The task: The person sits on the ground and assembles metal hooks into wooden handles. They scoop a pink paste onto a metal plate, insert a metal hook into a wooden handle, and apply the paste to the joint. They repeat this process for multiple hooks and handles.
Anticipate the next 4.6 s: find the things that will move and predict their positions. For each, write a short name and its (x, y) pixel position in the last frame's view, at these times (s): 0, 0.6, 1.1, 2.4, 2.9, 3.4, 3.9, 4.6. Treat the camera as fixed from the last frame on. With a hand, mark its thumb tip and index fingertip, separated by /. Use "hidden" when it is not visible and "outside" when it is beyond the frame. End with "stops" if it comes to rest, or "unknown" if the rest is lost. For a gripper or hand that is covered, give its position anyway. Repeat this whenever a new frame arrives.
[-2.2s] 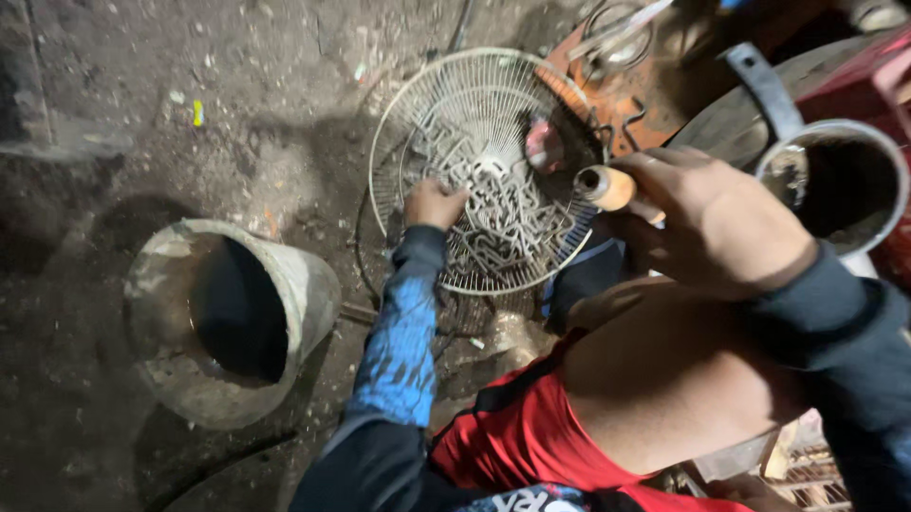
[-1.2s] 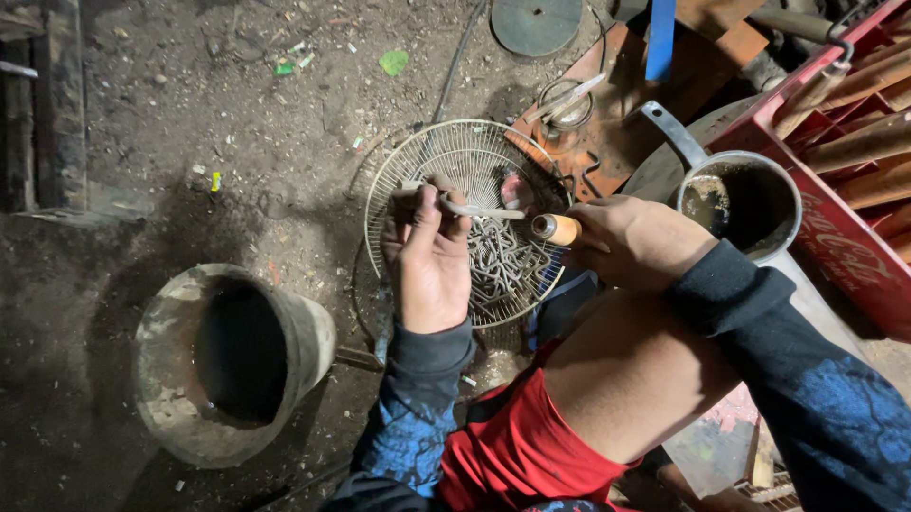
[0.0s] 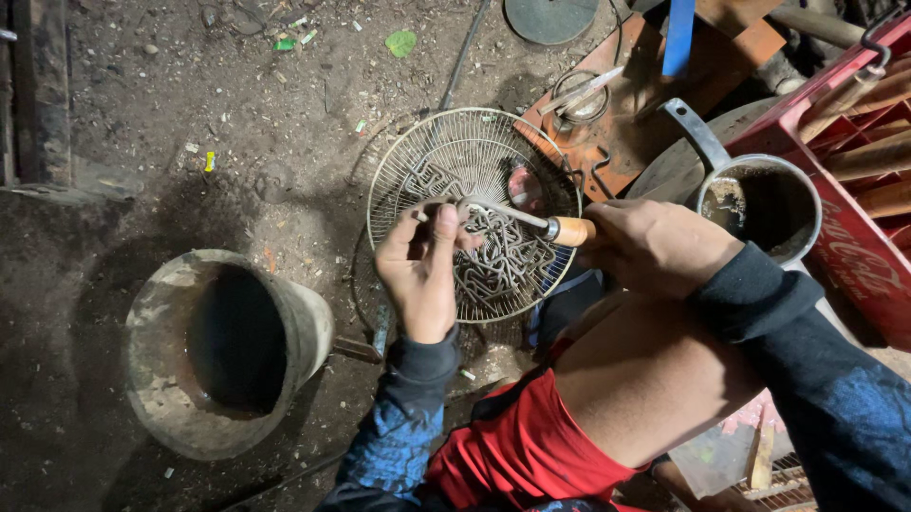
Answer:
wooden handle with metal ferrule: (581, 232) (581, 227) (579, 229) (570, 226) (583, 200) (575, 211) stops
bent metal hook: (481, 203) (480, 221) (523, 236) (505, 221) (483, 196) hidden hidden hidden
left hand: (446, 214)/(450, 201) (466, 237)/(457, 235) (528, 245)/(517, 255) (512, 227)/(519, 233) (474, 212)/(481, 215) (476, 235)/(471, 226) (496, 260)/(498, 260) (504, 230)/(501, 227)
right hand: (588, 260)/(599, 242) (585, 254)/(600, 229) (592, 257)/(589, 225) (568, 257)/(579, 220) (607, 244)/(605, 173) (597, 240)/(600, 185) (595, 238)/(603, 183) (591, 230)/(612, 199)

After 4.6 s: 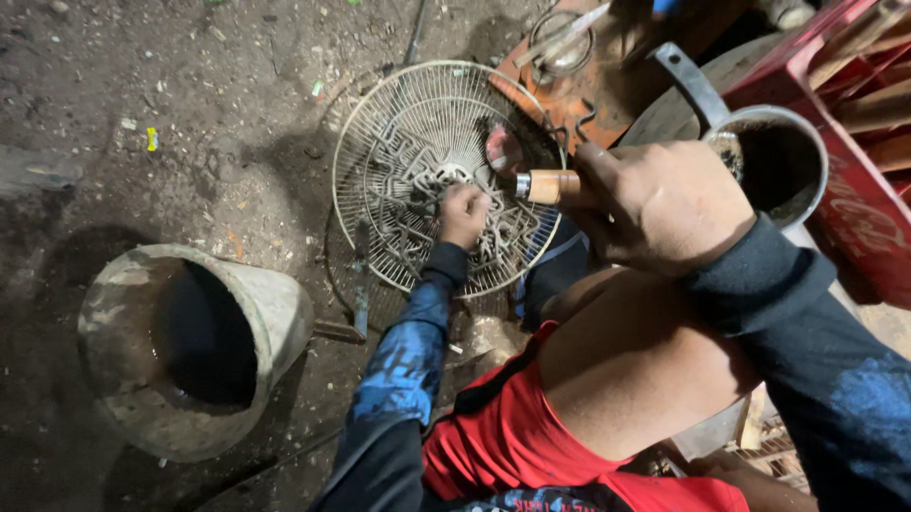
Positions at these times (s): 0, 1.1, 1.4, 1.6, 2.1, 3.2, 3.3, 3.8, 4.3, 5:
wooden handle with metal ferrule: (561, 188) (564, 215) (562, 215) (559, 216) (562, 217) (558, 216) (559, 216) stops
left hand: (487, 201)/(484, 197) (463, 253)/(464, 243) (489, 279)/(485, 265) (486, 259)/(482, 255) (438, 214)/(442, 203) (432, 230)/(428, 223) (426, 226)/(424, 218) (432, 249)/(430, 247) (409, 216)/(411, 211) (424, 258)/(409, 251)
right hand: (574, 212)/(598, 174) (592, 246)/(587, 196) (584, 246)/(588, 202) (589, 246)/(583, 202) (587, 250)/(585, 200) (583, 249)/(582, 199) (577, 246)/(580, 197) (581, 248)/(585, 200) (573, 245)/(582, 195) (573, 228)/(585, 185)

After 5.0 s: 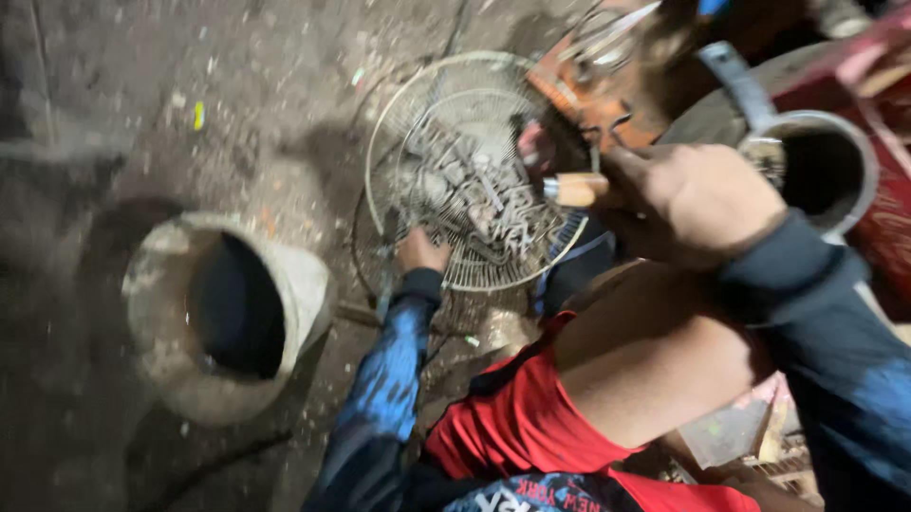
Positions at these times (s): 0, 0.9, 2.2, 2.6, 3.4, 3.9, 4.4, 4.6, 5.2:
wooden handle with metal ferrule: (588, 191) outside outside outside outside outside outside outside outside
right hand: (601, 211)/(616, 167) outside outside outside outside outside outside outside outside

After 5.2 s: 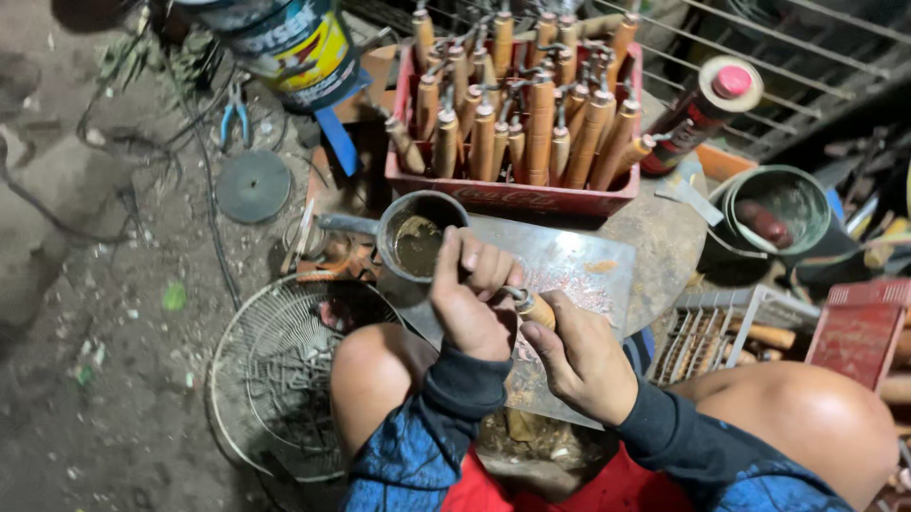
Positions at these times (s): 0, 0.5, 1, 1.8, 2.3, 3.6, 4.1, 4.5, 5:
wooden handle with metal ferrule: (542, 319) (576, 305) (542, 272) (563, 310) (558, 289) (576, 334) (563, 309) (583, 306) (593, 294)
bent metal hook: (510, 292) (534, 235) (599, 274) (619, 289) (595, 278) (602, 334) (594, 331) (599, 347) hidden
left hand: (445, 228)/(467, 263) (517, 250)/(529, 220) (577, 277)/(560, 244) (601, 341)/(591, 326) (558, 310)/(556, 273) (613, 336)/(603, 276) (613, 292)/(593, 264) (635, 291)/(617, 265) (639, 280)/(621, 261)
right hand: (527, 327)/(536, 308) (594, 267)/(553, 296) (644, 262)/(605, 251) (634, 311)/(632, 273) (605, 298)/(613, 282) (617, 351)/(625, 348) (611, 360)/(621, 357) (603, 360)/(611, 358) (594, 366)/(596, 362)

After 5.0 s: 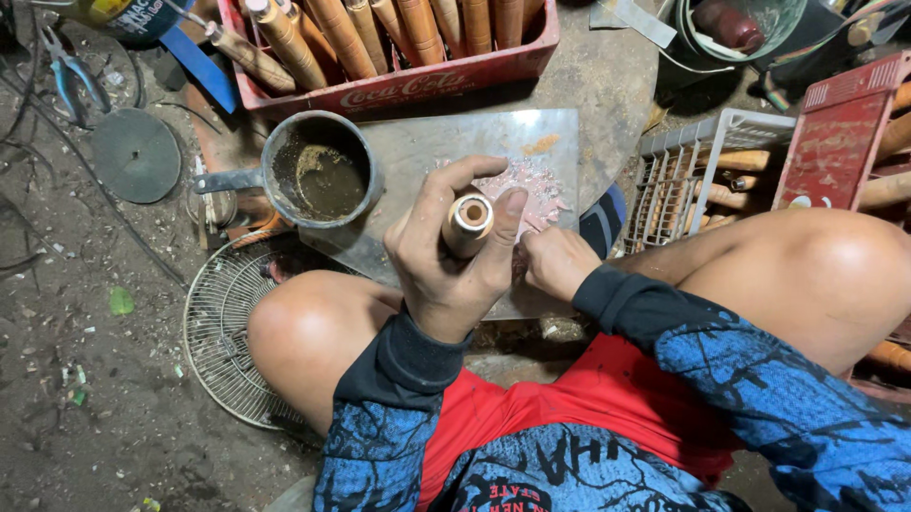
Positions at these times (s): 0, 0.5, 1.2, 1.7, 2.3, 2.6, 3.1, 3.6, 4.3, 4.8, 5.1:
wooden handle with metal ferrule: (465, 229) (459, 228) (453, 210) (445, 201) stops
bent metal hook: hidden hidden (535, 236) (506, 228) (530, 214) (515, 235) (512, 202) (516, 234) (531, 202) (522, 220) (506, 238)
left hand: (518, 189)/(488, 170) (511, 188)/(483, 165) (499, 176)/(478, 156) (488, 166)/(468, 149) (486, 162)/(466, 148) (487, 164)/(466, 150) stops
right hand: (530, 262)/(532, 255) (520, 236)/(528, 227) (517, 274)/(524, 268) (522, 250)/(528, 242) (532, 201)/(547, 206) (512, 223)/(526, 217) (544, 228)/(535, 208) (541, 234)/(532, 214) (524, 211)/(539, 206) (525, 233)/(534, 234) (513, 228)/(531, 240)

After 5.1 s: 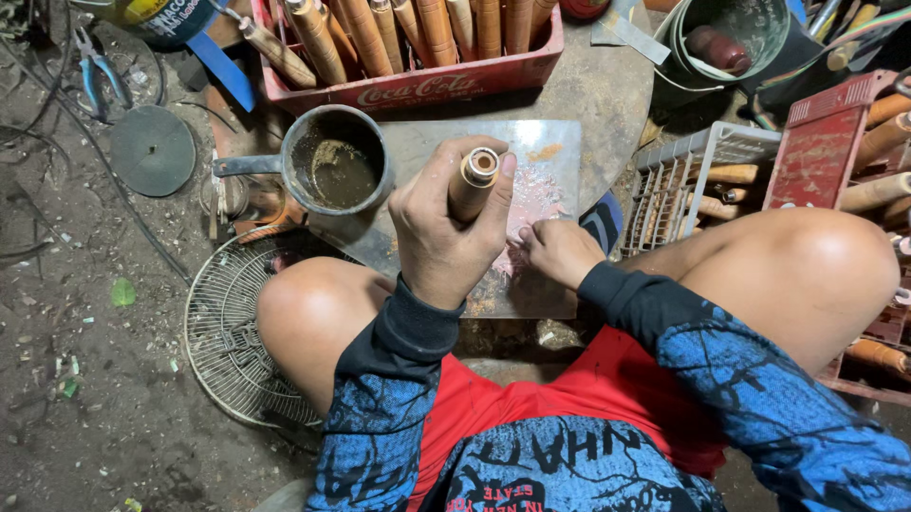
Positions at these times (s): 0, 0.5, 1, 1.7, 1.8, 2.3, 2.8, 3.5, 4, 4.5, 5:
wooden handle with metal ferrule: (473, 185) (474, 183) (476, 186) (478, 183) (480, 184) (453, 189) (417, 196) (457, 201) (456, 204) (450, 189) (446, 196)
bent metal hook: (517, 242) (529, 234) (528, 211) (525, 223) (523, 234) (520, 197) (530, 186) (605, 108) (574, 119) (568, 134) (585, 185)
left hand: (508, 156)/(493, 147) (513, 156)/(498, 147) (514, 159)/(499, 149) (515, 157)/(500, 148) (517, 157)/(502, 148) (491, 161)/(477, 153) (451, 168)/(437, 163) (465, 228)/(452, 182) (462, 231)/(455, 184) (429, 215)/(443, 160) (405, 207)/(446, 156)
right hand: (524, 232)/(540, 246) (539, 214)/(543, 231) (536, 207)/(548, 194) (541, 238)/(541, 212) (538, 243)/(536, 217) (552, 239)/(540, 219) (558, 213)/(538, 175) (664, 136)/(635, 76) (621, 142)/(599, 96) (610, 156)/(593, 121) (599, 217)/(593, 182)

